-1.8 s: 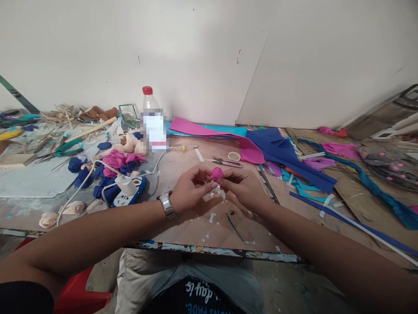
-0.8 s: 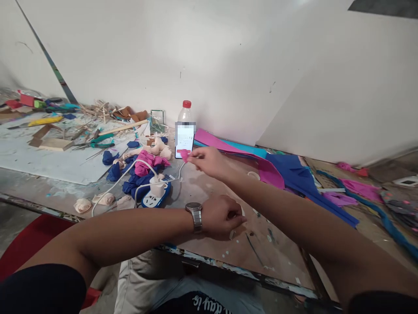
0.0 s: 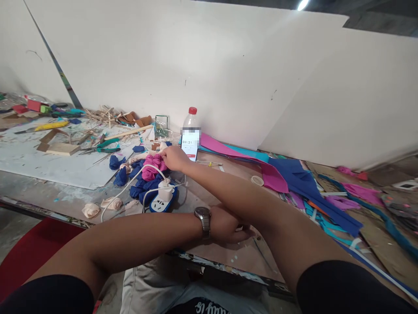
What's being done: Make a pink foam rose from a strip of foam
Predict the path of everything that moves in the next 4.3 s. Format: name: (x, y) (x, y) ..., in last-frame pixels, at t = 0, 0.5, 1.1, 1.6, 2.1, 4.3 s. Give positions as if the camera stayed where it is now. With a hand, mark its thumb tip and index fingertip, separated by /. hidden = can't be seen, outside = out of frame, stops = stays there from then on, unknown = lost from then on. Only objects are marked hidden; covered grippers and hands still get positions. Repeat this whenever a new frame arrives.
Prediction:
pink foam sheet: (247, 158) (226, 150) (283, 165) (250, 221) (251, 222) (244, 215)
left hand: (252, 236)/(241, 236) (256, 232)/(242, 233) (247, 200)/(245, 200) (244, 193)/(241, 186) (244, 194)/(239, 183) (237, 190)/(228, 171)
right hand: (164, 158)/(165, 163) (233, 157)/(234, 160) (288, 148)/(286, 142) (244, 191)/(239, 181) (247, 195)/(245, 195) (266, 180)/(262, 182)

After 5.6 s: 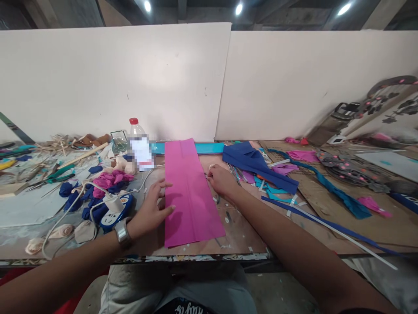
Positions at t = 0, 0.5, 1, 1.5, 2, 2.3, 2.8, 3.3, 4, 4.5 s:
pink thread snips: (208, 177) (213, 176) (224, 249) (203, 281) (200, 270) (197, 269) (196, 264) (195, 264) (196, 263) (199, 262)
right hand: (209, 177)/(208, 179) (218, 180)/(216, 179) (218, 238)/(207, 243) (202, 263)/(192, 270) (198, 251)/(193, 266) (194, 251)/(189, 261) (193, 249)/(189, 261) (192, 248)/(189, 261) (193, 247)/(189, 268) (198, 240)/(189, 260)

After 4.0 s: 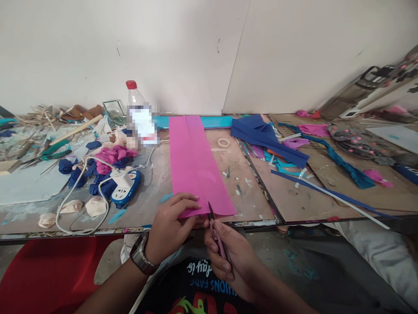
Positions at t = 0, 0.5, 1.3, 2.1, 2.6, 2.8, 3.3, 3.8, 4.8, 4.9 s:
pink foam sheet: (195, 166) (197, 169) (195, 170) (195, 167) (196, 172) (195, 172) (195, 173) (195, 173) (196, 178) (197, 178)
left hand: (193, 214)/(202, 208) (196, 216)/(203, 212) (193, 218)/(203, 215) (192, 216)/(200, 212) (196, 222)/(201, 218) (192, 219)/(198, 214) (195, 224)/(201, 220) (194, 222)/(201, 217) (192, 235)/(208, 228) (190, 234)/(206, 219)
right hand: (215, 218)/(209, 235) (220, 212)/(208, 229) (216, 212)/(208, 230) (217, 212)/(207, 231) (213, 214)/(210, 234) (214, 217)/(210, 241) (215, 214)/(211, 236) (214, 220)/(215, 244) (214, 210)/(219, 232) (216, 210)/(219, 230)

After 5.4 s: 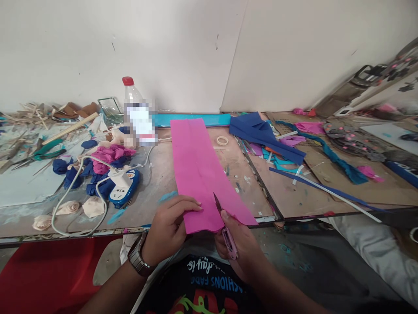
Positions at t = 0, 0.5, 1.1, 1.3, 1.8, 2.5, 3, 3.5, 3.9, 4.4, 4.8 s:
pink foam sheet: (200, 176) (199, 176) (199, 176) (199, 176) (199, 177) (199, 176) (199, 176) (205, 186) (208, 195) stops
pink thread snips: (225, 227) (225, 227) (223, 228) (222, 228) (224, 228) (223, 232) (224, 233) (223, 243) (226, 247) (222, 239) (224, 241)
left hand: (191, 216)/(204, 210) (192, 217)/(203, 211) (192, 217)/(203, 211) (193, 216)/(204, 212) (192, 216)/(202, 211) (192, 216)/(202, 210) (191, 217)/(200, 210) (195, 234)/(201, 225) (202, 244)/(203, 232) (200, 242)/(205, 236) (200, 224)/(208, 214)
right hand: (220, 209)/(223, 228) (219, 209)/(225, 230) (218, 210)/(222, 230) (216, 210)/(221, 230) (220, 210)/(222, 233) (219, 213)/(220, 236) (222, 214)/(218, 236) (223, 228)/(221, 246) (224, 228)/(221, 241) (218, 222)/(213, 231) (220, 224)/(218, 231)

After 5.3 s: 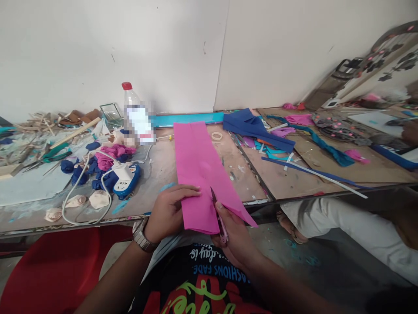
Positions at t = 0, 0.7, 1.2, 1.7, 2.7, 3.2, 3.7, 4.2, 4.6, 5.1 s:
pink foam sheet: (202, 178) (202, 179) (202, 178) (203, 181) (203, 181) (204, 184) (204, 184) (204, 185) (204, 189) (204, 193)
pink thread snips: (219, 216) (218, 217) (218, 216) (219, 214) (219, 211) (219, 207) (216, 201) (220, 212) stops
left hand: (197, 203)/(203, 195) (196, 204)/(204, 195) (196, 204)/(204, 196) (196, 207)/(205, 198) (196, 209)/(204, 199) (197, 212)/(206, 202) (197, 212)/(206, 202) (198, 205)/(206, 193) (199, 209)/(209, 196) (200, 213)/(210, 201)
right hand: (216, 201)/(214, 214) (215, 201)/(214, 215) (214, 202)/(211, 209) (214, 199)/(209, 202) (216, 201)/(210, 202) (215, 199)/(208, 194) stops

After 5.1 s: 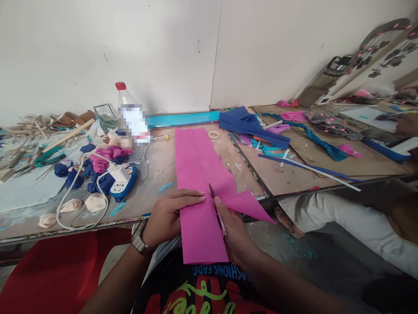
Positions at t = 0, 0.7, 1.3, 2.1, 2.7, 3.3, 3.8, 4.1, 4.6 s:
pink foam sheet: (202, 192) (201, 193) (201, 193) (202, 199) (201, 204) (202, 203) (200, 195) (203, 203) (208, 199)
pink thread snips: (217, 209) (215, 210) (216, 211) (216, 209) (214, 209) (215, 209) (220, 196) (224, 188) (226, 190)
left hand: (198, 212)/(208, 200) (198, 213)/(208, 200) (196, 206)/(204, 192) (198, 211)/(204, 192) (197, 209)/(205, 196) (196, 205)/(203, 189) (195, 198)/(200, 176) (199, 203)/(204, 181) (201, 207)/(208, 180)
right hand: (213, 195)/(205, 192) (210, 197)/(201, 195) (211, 196)/(202, 194) (211, 196)/(203, 202) stops

